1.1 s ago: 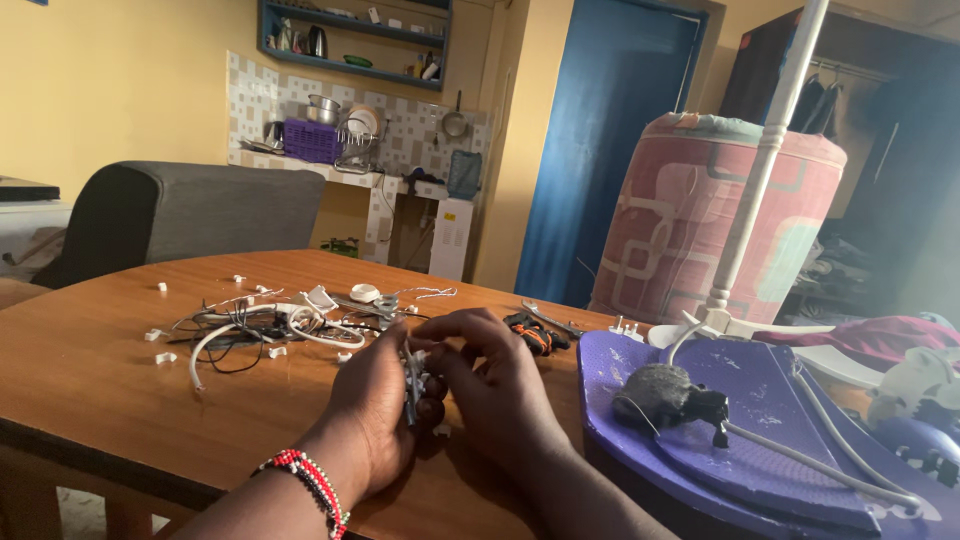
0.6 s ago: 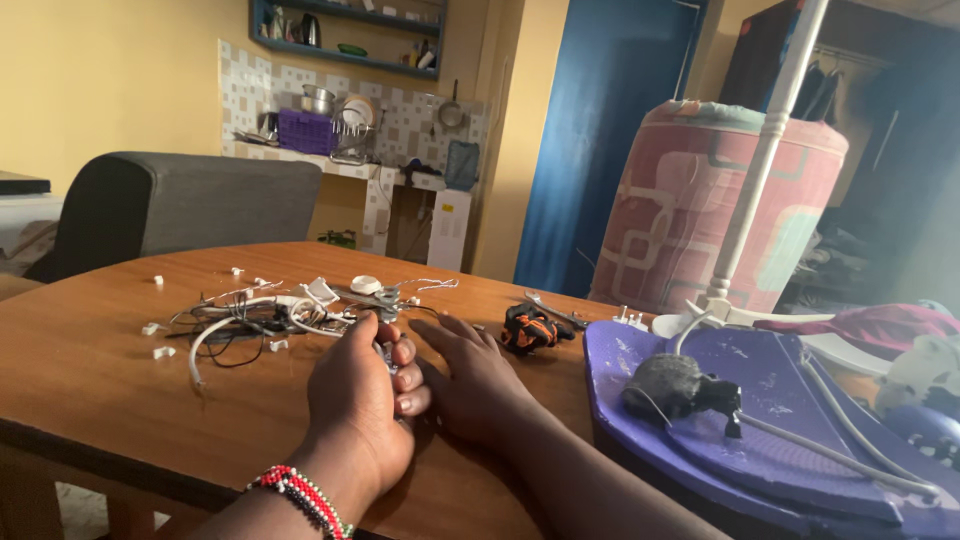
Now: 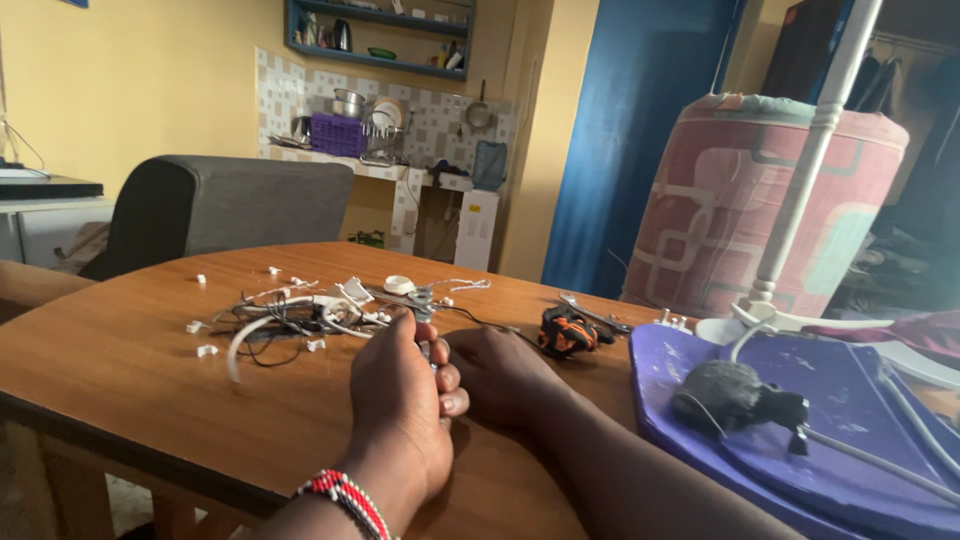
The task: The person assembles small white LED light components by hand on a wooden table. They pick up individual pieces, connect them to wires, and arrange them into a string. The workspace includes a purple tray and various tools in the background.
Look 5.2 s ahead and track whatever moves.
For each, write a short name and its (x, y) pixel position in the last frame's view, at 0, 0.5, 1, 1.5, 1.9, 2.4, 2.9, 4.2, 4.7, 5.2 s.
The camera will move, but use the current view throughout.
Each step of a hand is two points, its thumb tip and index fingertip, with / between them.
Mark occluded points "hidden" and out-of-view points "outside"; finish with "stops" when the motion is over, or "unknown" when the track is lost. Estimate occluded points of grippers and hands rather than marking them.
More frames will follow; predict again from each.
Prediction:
handful of small white plastic clips: (429, 360) (426, 362) (425, 370) (429, 368) (431, 368) (432, 369) (438, 371) (440, 376) (461, 384) (418, 369)
black cable: hidden (443, 354) (451, 352) (446, 361) (456, 364) (464, 363) stops
left hand: (403, 315)/(424, 336) (399, 316)/(420, 335) (401, 317)/(423, 333) (405, 315)/(425, 337) (404, 315)/(431, 334) (412, 317)/(435, 336) (418, 315)/(440, 341) (427, 322)/(445, 344) (493, 404)/(510, 363) (400, 331)/(423, 346)
right hand: (439, 369)/(445, 367) (458, 400)/(482, 390) (494, 388)/(489, 376) (464, 396)/(457, 384) (492, 388)/(491, 373) (503, 384)/(516, 380) (530, 386)/(532, 387) (535, 345)/(527, 336) (490, 367)/(473, 345) (477, 395)/(468, 360)

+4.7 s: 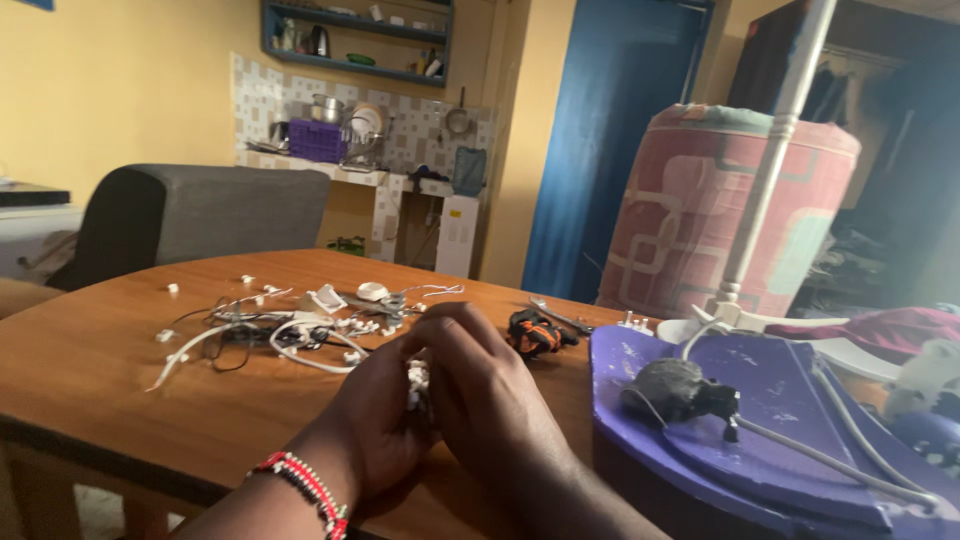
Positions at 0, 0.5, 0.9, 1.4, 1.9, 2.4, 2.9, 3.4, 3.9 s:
handful of small white plastic clips: (417, 384) (378, 371) (309, 351) (321, 361) (328, 361) (329, 354) (323, 342) stops
left hand: (448, 402)/(464, 364) (361, 335)/(383, 349) (291, 308)/(312, 330) (304, 309)/(319, 334) (317, 313)/(330, 336) (323, 313)/(333, 327) (312, 313)/(318, 316) (302, 307)/(322, 319) (305, 301)/(326, 316)
right hand: (437, 366)/(419, 346) (430, 394)/(424, 362) (402, 427)/(393, 381) (472, 407)/(474, 386) (484, 388)/(499, 375) (509, 382)/(501, 365) (387, 349)/(378, 291) (389, 333)/(408, 301) (410, 332)/(435, 323)

